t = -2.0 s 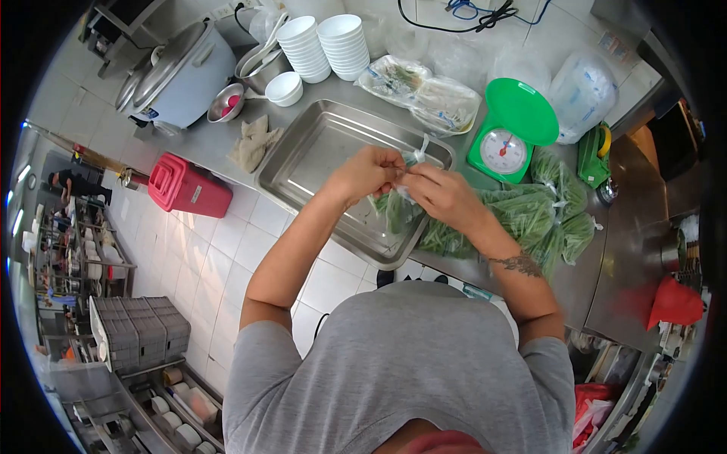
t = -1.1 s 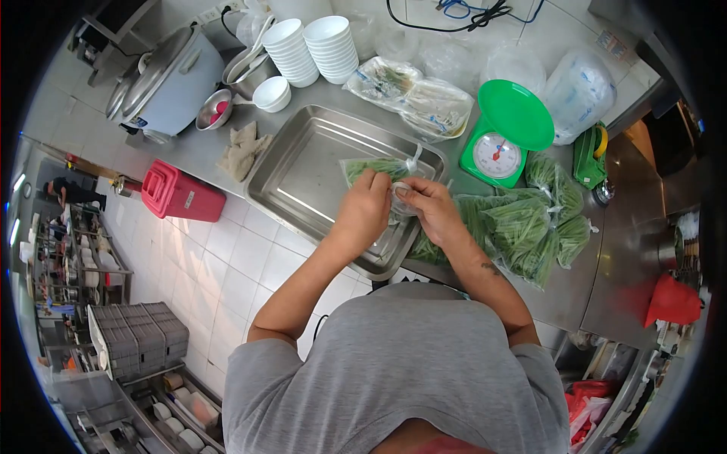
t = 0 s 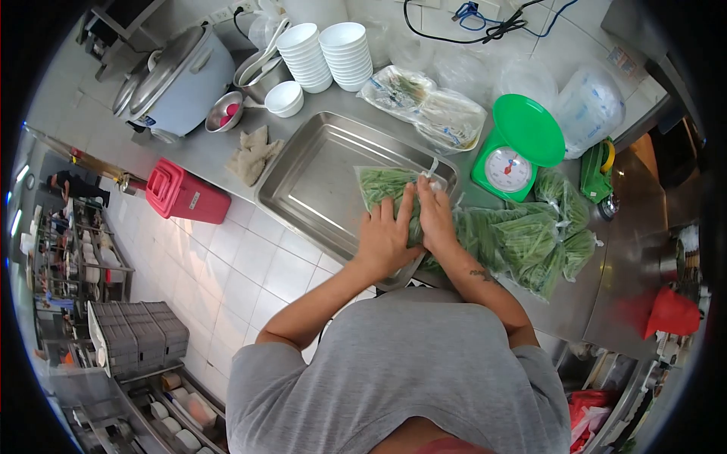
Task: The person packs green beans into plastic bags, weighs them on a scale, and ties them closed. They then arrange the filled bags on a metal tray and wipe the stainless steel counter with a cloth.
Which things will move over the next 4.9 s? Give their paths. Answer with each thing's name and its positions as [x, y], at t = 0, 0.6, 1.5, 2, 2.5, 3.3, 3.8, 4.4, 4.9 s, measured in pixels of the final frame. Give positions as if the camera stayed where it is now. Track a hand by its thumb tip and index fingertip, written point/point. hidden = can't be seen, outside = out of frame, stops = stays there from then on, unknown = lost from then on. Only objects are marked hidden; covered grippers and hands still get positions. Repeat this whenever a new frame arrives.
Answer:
green kitchen scale: [518, 148] [518, 148] [540, 130] [544, 191] [571, 304] [566, 442] [579, 393] [562, 372] [573, 370]
beige wiping cloth: [253, 155] [253, 155] [253, 155] [259, 154] [373, 144] [556, 416] [558, 371] hidden hidden
bag of green beans: [411, 225] [329, 187] stops
bag of green beans: [384, 184] [404, 199] [387, 192] stops
left hand: [415, 245]/[407, 186] [421, 179]/[415, 160] [505, 162]/[494, 121] [273, 143]/[259, 122] [375, 149]/[382, 136] [552, 434]/[559, 426] [567, 381]/[571, 376] [552, 365]/[556, 362] [556, 360]/[557, 355]
right hand: [425, 178]/[414, 183] [539, 174]/[543, 169] [563, 152]/[540, 140] [553, 222]/[529, 198] [571, 330]/[561, 303] [552, 443]/[557, 432] [568, 403]/[567, 394] [552, 381]/[549, 376] [558, 376]/[558, 374]

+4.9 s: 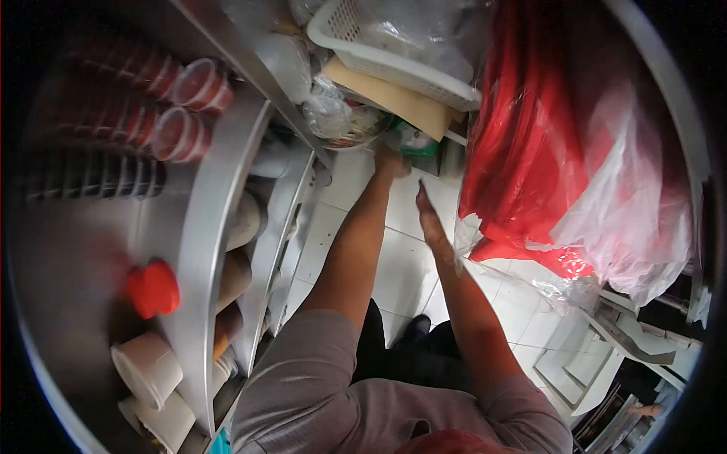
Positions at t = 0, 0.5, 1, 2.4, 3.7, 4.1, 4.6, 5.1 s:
beige wiping cloth: hidden [298, 366] outside outside stops
left hand: [397, 161]/[390, 153] [297, 362]/[293, 351] outside unknown
right hand: [421, 191]/[419, 181] [419, 348]/[423, 343] [345, 439]/[339, 429] unknown

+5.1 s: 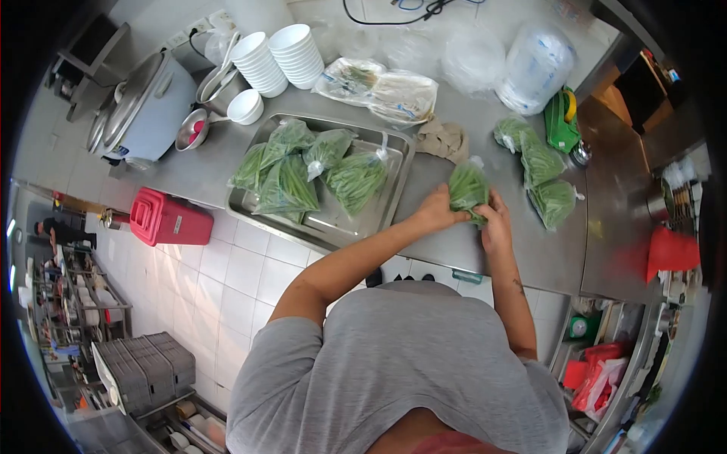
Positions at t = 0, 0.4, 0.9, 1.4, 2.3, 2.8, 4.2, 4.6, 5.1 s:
beige wiping cloth: [442, 141] [442, 141] [442, 141] [442, 141] [442, 141] [442, 141] [442, 141] [442, 141] [421, 193]
bag of green beans: [468, 188] [441, 187] [382, 188] [383, 180] [368, 201] stops
bag of green beans: [553, 203] [553, 203] [553, 203] [551, 204] [316, 208] stops
bag of green beans: [532, 152] [532, 152] [532, 152] [532, 152] [532, 152] [519, 152] [336, 143] [330, 172] [330, 172]
left hand: [467, 215]/[450, 189] [438, 200]/[417, 191] [397, 201]/[364, 158] [387, 202]/[374, 160] [278, 190]/[262, 174] [278, 190]/[259, 174] [303, 191]/[259, 139] [264, 185]/[239, 166] [275, 156]/[257, 138]
right hand: [478, 209]/[481, 184] [451, 203]/[452, 181] [409, 184]/[390, 177] [554, 196]/[576, 197] [413, 150]/[432, 114] [523, 177]/[535, 164] [358, 133]/[353, 114] [328, 147]/[327, 128] [417, 202]/[414, 191]

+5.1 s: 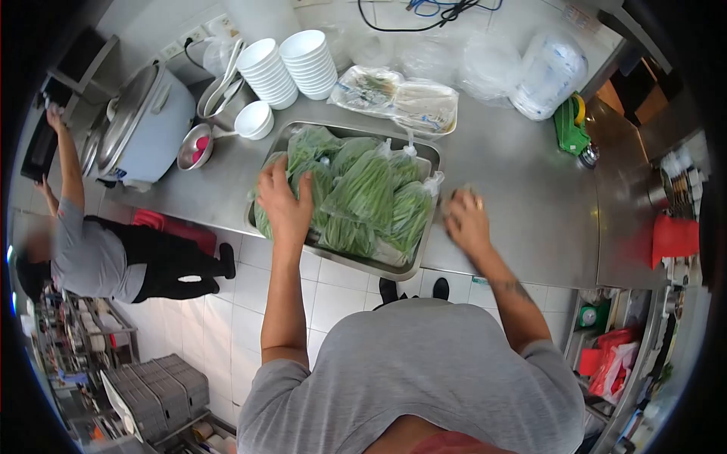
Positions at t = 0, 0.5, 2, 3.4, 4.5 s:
beige wiping cloth: [457, 208] [497, 227] [398, 307] [307, 138] [227, 145]
rectangular metal tray: [346, 199] [346, 199] [346, 199] [480, 231] [344, 198]
bag of green beans: [403, 167] [403, 167] [403, 167] [529, 242] [380, 172]
bag of green beans: [354, 152] [354, 152] [354, 152] [510, 207] [352, 160]
bag of green beans: [412, 216] [412, 216] [412, 216] [534, 286] [412, 207]
bag of green beans: [349, 233] [349, 233] [349, 233] [485, 281] [355, 235]
bag of green beans: [367, 187] [367, 187] [367, 187] [480, 176] [315, 159]
left hand: [308, 176]/[286, 157] [480, 231]/[479, 208] [388, 300]/[388, 285] [330, 139]/[330, 121] [254, 133]/[249, 125]
right hand: [451, 216]/[448, 205] [503, 232]/[500, 208] [442, 239]/[440, 225] [540, 309]/[542, 300] [432, 227]/[428, 207]

